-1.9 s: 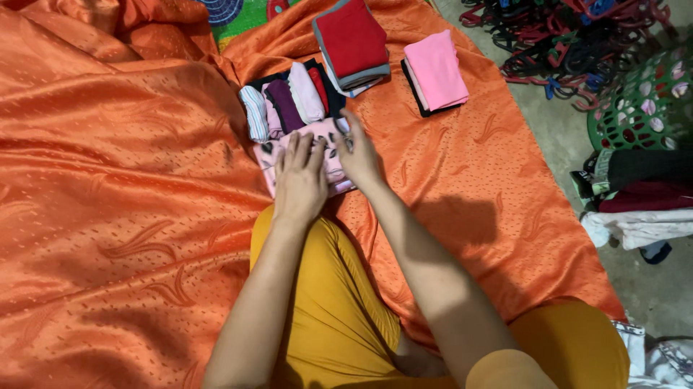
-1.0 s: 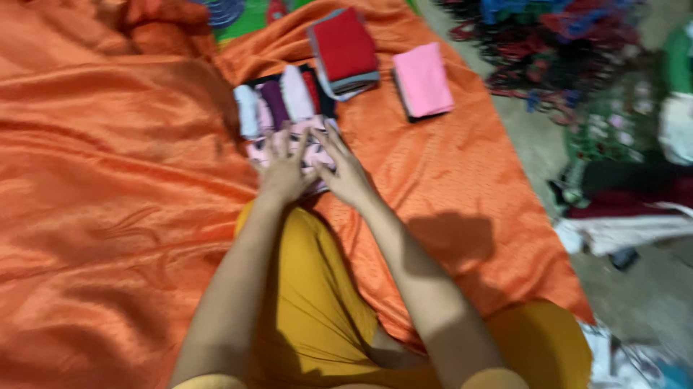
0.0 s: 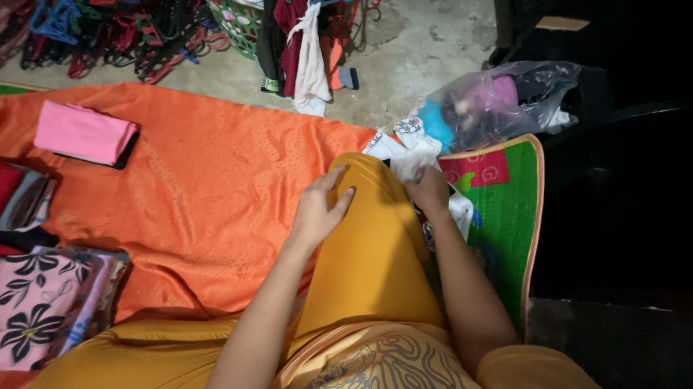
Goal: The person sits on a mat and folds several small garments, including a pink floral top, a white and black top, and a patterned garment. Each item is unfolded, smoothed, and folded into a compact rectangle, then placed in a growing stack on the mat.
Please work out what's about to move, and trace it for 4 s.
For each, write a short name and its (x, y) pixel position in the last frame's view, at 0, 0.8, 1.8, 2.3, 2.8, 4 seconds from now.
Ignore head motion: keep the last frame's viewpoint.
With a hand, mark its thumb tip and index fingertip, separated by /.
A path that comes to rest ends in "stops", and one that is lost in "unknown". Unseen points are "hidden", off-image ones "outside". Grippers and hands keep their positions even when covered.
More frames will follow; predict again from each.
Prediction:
white T-shirt with black sleeves: (414, 168) (224, 231) (208, 253) (206, 258) (198, 226) (184, 258)
left hand: (350, 191)/(342, 165) (231, 217)/(214, 197) (185, 227)/(203, 229) (191, 231)/(201, 227) (215, 229)/(221, 230) (123, 257)/(124, 237)
right hand: (407, 179)/(419, 173) (247, 203)/(240, 199) (210, 217)/(204, 218) (203, 231)/(200, 230) (219, 213)/(219, 220) (238, 189)/(230, 177)

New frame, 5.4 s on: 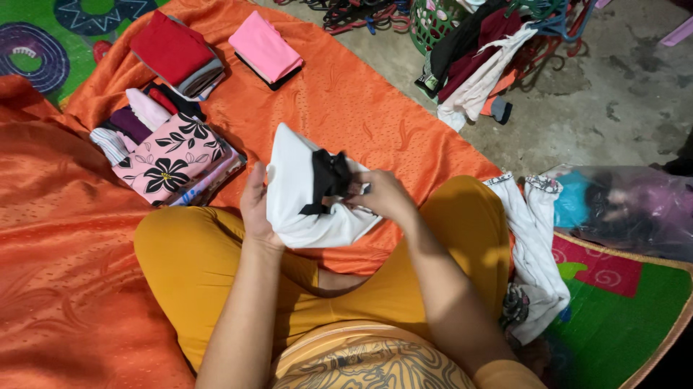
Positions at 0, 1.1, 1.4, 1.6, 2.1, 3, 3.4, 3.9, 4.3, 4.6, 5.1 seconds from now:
white T-shirt with black sleeves: (312, 192) (374, 171) (334, 181) (316, 174) (317, 196) (340, 170) (357, 131) (340, 169) (323, 130) stops
left hand: (256, 167)/(296, 155) (302, 194)/(305, 191) (258, 167)/(279, 150) (296, 207)/(301, 159) (309, 228)/(323, 157) (277, 195)/(276, 143) (274, 152)/(273, 120) (211, 126)/(190, 96) (250, 99)/(235, 74) (278, 172)/(263, 166) (273, 177)/(265, 178)
right hand: (349, 202)/(350, 187) (455, 136)/(463, 107) (414, 144)/(419, 125) (411, 147)/(421, 124) (354, 199)/(338, 186) (452, 160)/(432, 153) (448, 139)/(449, 131) (488, 110)/(483, 100) (411, 65)/(415, 46) (392, 151)/(392, 154) (385, 167)/(395, 171)

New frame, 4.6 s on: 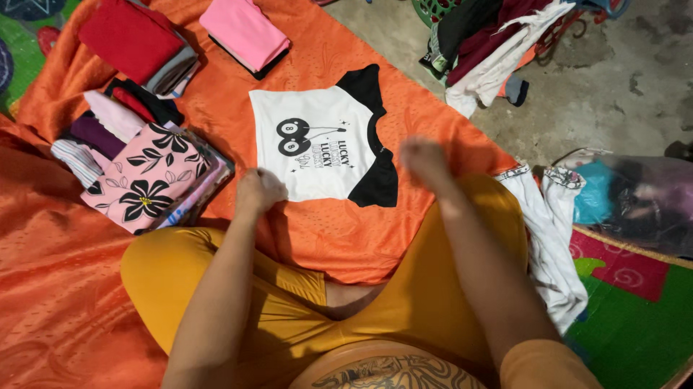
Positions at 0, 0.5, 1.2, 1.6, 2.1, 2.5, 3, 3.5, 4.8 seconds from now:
white T-shirt with black sleeves: (323, 143) (326, 138) (353, 136) (360, 106) (352, 173) (359, 154) (357, 157) (351, 157) (351, 161)
left hand: (276, 178)/(258, 173) (271, 187)/(263, 188) (263, 159)/(253, 130) (265, 88)/(247, 80) (295, 228)/(302, 221) (300, 158)/(293, 142) (308, 186)/(302, 147) (298, 189)/(280, 142) (271, 147)/(269, 142)
right hand: (402, 149)/(402, 153) (396, 169)/(407, 173) (468, 135)/(472, 94) (486, 59)/(490, 41) (440, 219)/(428, 206) (427, 122)/(421, 113) (410, 120)/(407, 120) stops

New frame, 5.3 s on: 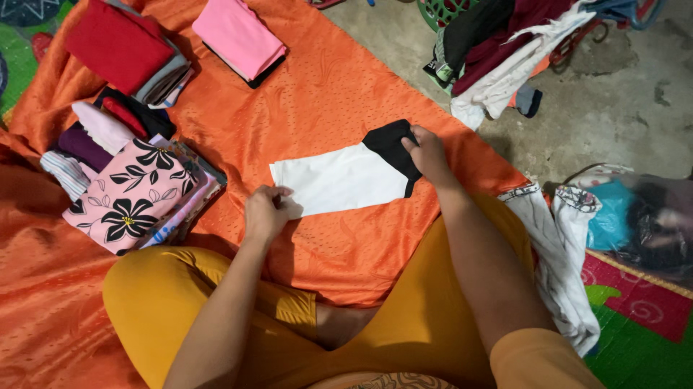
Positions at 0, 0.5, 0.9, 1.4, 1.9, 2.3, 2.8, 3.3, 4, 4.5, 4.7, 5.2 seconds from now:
white T-shirt with black sleeves: (346, 176) (352, 177) (352, 178) (351, 175) (341, 169) (321, 116) (323, 154) (326, 154) (322, 148) (318, 149) (320, 151) (323, 156)
left hand: (294, 207)/(288, 192) (288, 173)/(287, 158) (295, 168)/(284, 160) (297, 181)/(284, 173) (253, 178)/(249, 175) (233, 149)/(243, 138) (271, 138)/(272, 127) (288, 152)/(258, 123) (355, 200)/(340, 162) (354, 181)/(359, 163) (363, 188)/(356, 162) (356, 189)/(350, 179)
right hand: (403, 141)/(407, 136) (408, 127)/(411, 114) (400, 137)/(417, 122) (393, 139)/(410, 111) (425, 136)/(431, 92) (421, 154)/(411, 128) (360, 179)/(365, 172) (380, 195)/(384, 150) (384, 161)/(389, 164) (379, 156)/(379, 119) (378, 149)/(386, 123) (379, 145)/(375, 144)

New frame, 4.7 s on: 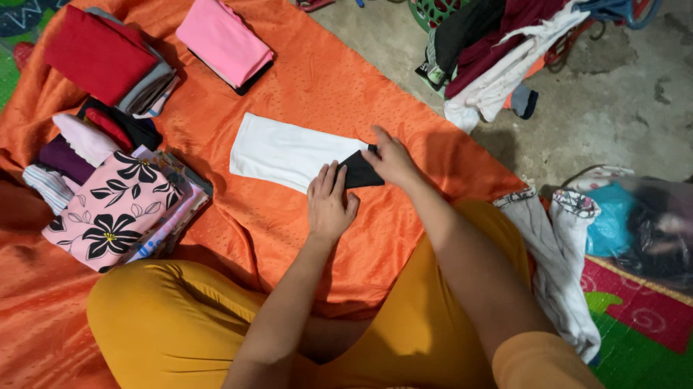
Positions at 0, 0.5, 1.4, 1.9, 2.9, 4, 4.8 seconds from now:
white T-shirt with black sleeves: (305, 156) (308, 161) (294, 166) (302, 172) (315, 187) (307, 172) (316, 180)
left hand: (350, 193)/(342, 167) (342, 195)/(336, 185) (320, 203)/(305, 168) (329, 207)/(303, 177) (334, 234)/(323, 201) (302, 188)/(284, 162) (311, 183)/(293, 179)
right hand: (365, 153)/(373, 126) (365, 149)/(362, 148) (337, 170)/(342, 163) (350, 170)/(350, 163) (369, 194)/(340, 182) (333, 143)/(343, 143) (339, 152)/(336, 131)

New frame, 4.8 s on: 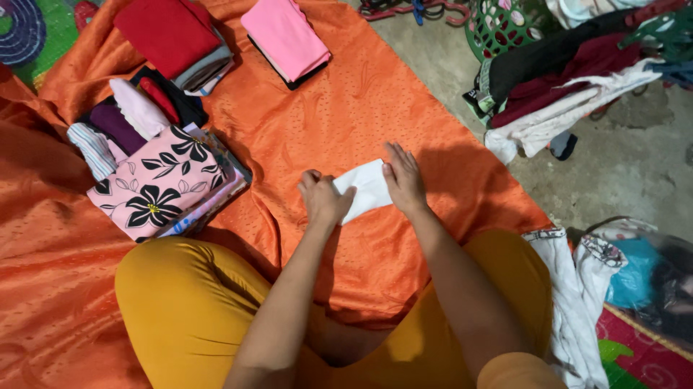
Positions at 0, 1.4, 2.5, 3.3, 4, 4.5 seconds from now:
white T-shirt with black sleeves: (363, 190) (262, 135) stops
white pants with patterned trim: (579, 305) (579, 305) (544, 180) (372, 209) (372, 222) (386, 236)
left hand: (352, 191)/(333, 183) (464, 210)/(469, 210) (468, 324)/(453, 240) (393, 263)/(377, 250) (399, 259)/(401, 261) (367, 249)/(375, 246)
right hand: (385, 165)/(386, 144) (500, 213)/(504, 199) (675, 237)/(655, 194) (409, 246)/(410, 236) (389, 284)/(406, 260) (446, 248)/(456, 246)

